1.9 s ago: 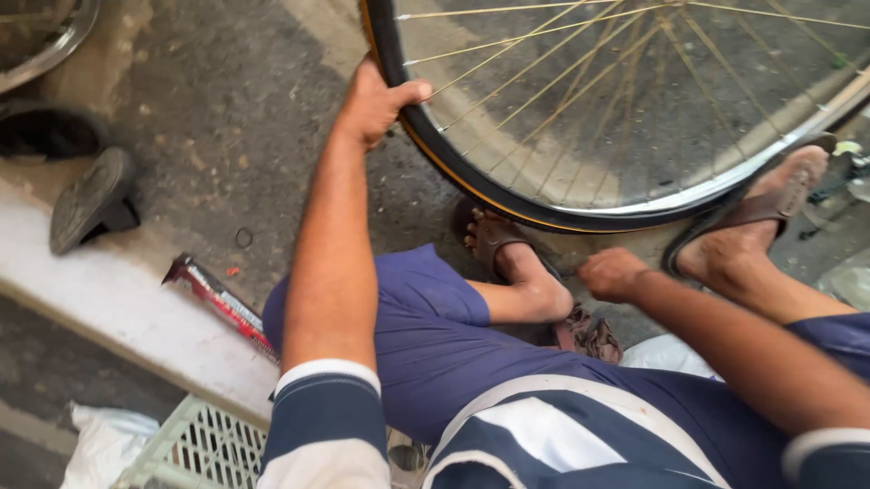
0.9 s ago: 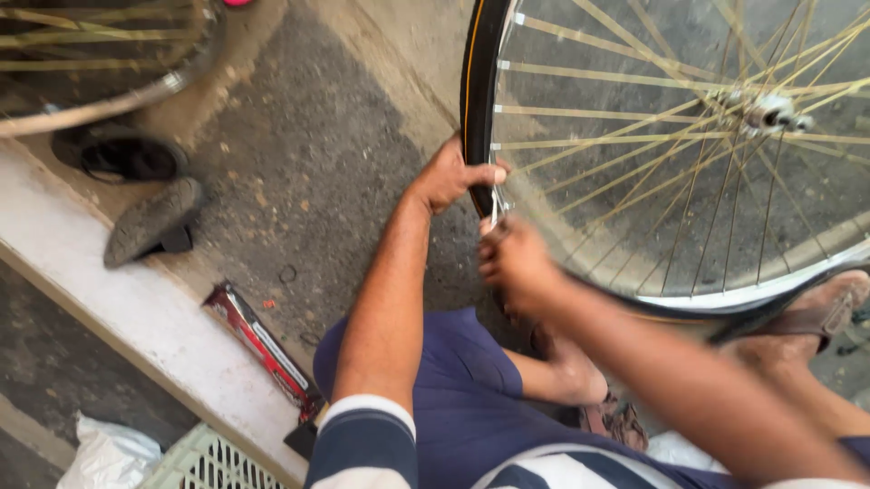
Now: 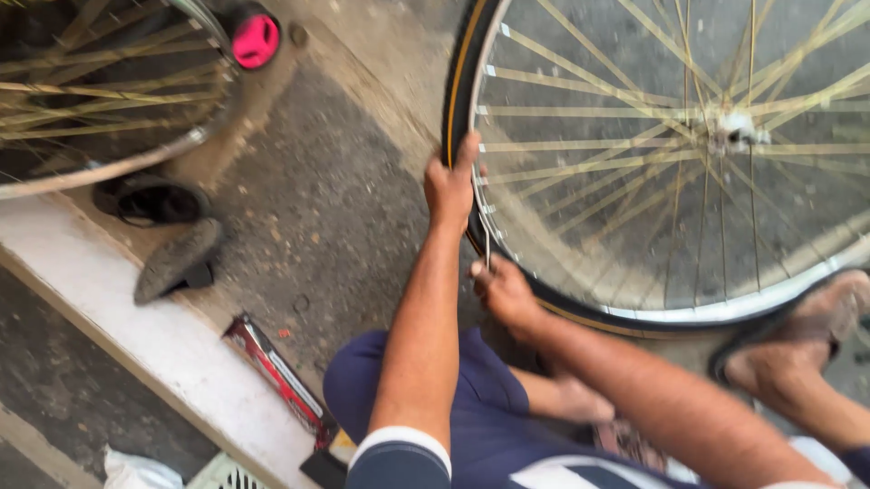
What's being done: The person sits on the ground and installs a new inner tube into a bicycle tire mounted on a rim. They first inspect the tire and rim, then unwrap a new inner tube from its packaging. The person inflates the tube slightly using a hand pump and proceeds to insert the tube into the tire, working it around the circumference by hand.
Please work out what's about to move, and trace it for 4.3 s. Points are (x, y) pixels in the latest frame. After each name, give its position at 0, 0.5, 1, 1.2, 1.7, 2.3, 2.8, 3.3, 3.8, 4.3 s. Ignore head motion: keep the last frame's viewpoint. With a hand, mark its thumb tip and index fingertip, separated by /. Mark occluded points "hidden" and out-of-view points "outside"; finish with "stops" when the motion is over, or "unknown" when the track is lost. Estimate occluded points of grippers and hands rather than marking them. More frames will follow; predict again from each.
spoked bicycle wheel with black orange-striped tire: (714, 129) (693, 100) (708, 136) (696, 151) (682, 140) (700, 118) (709, 114) (717, 119) (722, 120) (735, 115)
metal tire lever: (487, 255) (556, 277) (604, 247) (619, 272) (595, 264) (565, 222) (556, 238) (554, 229) (539, 225) (493, 252)
left hand: (476, 137)/(475, 149) (467, 143)/(471, 152) (513, 213)/(510, 165) (514, 237)/(525, 229) (519, 232)/(522, 235) (515, 234)/(527, 234) (505, 195)/(469, 169) (501, 205)/(493, 191) (510, 203)/(499, 181) (476, 164)/(498, 175)
right hand: (472, 267)/(473, 275) (547, 294)/(560, 304) (592, 260)/(593, 272) (603, 267)/(612, 296) (577, 260)/(593, 289) (547, 221)/(552, 258) (548, 223)/(543, 252) (544, 234)/(554, 231) (543, 234)/(530, 230) (481, 254)/(471, 262)

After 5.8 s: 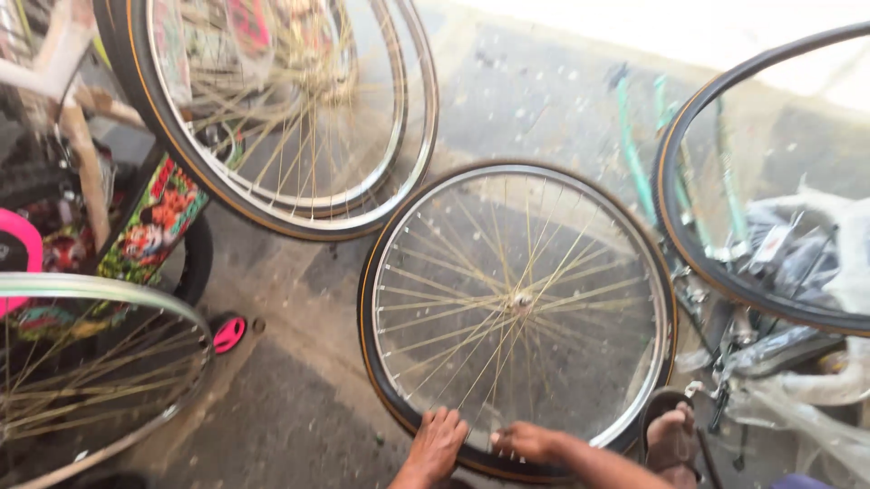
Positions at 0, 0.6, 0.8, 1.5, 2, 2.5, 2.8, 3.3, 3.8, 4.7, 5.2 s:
spoked bicycle wheel with black orange-striped tire: (518, 310) (523, 325) (529, 330) (527, 339) (534, 337) (520, 331) (522, 350) (536, 349) (522, 361) (518, 355) (513, 362)
metal tire lever: (498, 435) (493, 448) (500, 467) (462, 447) (448, 445) (422, 464) (430, 486) (479, 449) (464, 444) (433, 483) outside
left hand: (455, 442)/(459, 437) (441, 457)/(449, 448) (452, 473)/(454, 461) (423, 433)/(401, 423) (429, 428)/(416, 409) (393, 394)/(413, 404) (393, 382)/(410, 394) (442, 424)/(414, 428) (440, 438)/(436, 430) (418, 423)/(429, 425) (388, 396)/(414, 412)
right hand: (489, 438)/(492, 452) (477, 450)/(483, 470) (496, 470)/(501, 465) (468, 453)/(470, 459) (450, 448)/(452, 455) (410, 469)/(407, 488) outside (482, 465)/(475, 451) (466, 445)/(461, 448) outside outside

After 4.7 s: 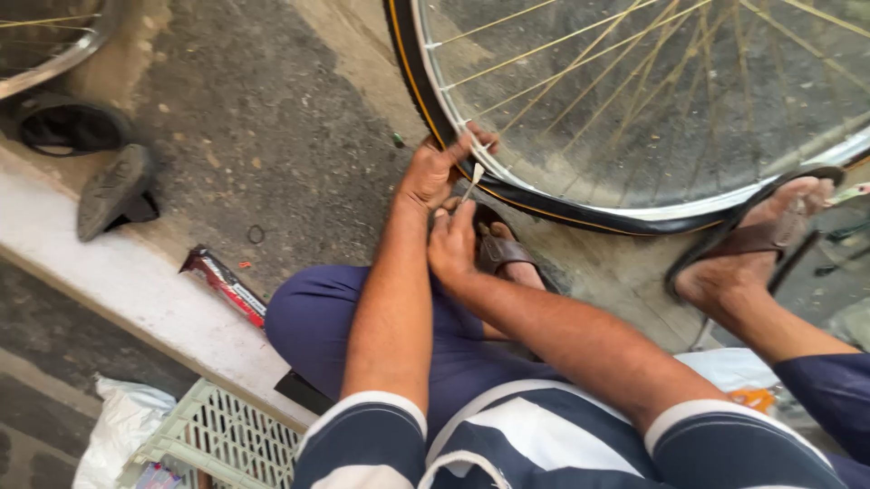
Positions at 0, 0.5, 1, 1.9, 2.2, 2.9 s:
spoked bicycle wheel with black orange-striped tire: (666, 30) (657, 56) (664, 46) (651, 40) (656, 41) (652, 50)
metal tire lever: (468, 192) (535, 243) (541, 186) (507, 196) (491, 197) (529, 234)
left hand: (457, 131)/(471, 126) (411, 93)/(451, 109) (414, 106)/(443, 109) (420, 102)/(465, 113) (421, 98)/(466, 108) (426, 117)/(456, 117)
right hand: (445, 210)/(453, 204) (541, 259)/(558, 252) (540, 200)/(522, 167) (497, 207)/(503, 213) (475, 211)/(483, 209) (547, 247)/(555, 241)

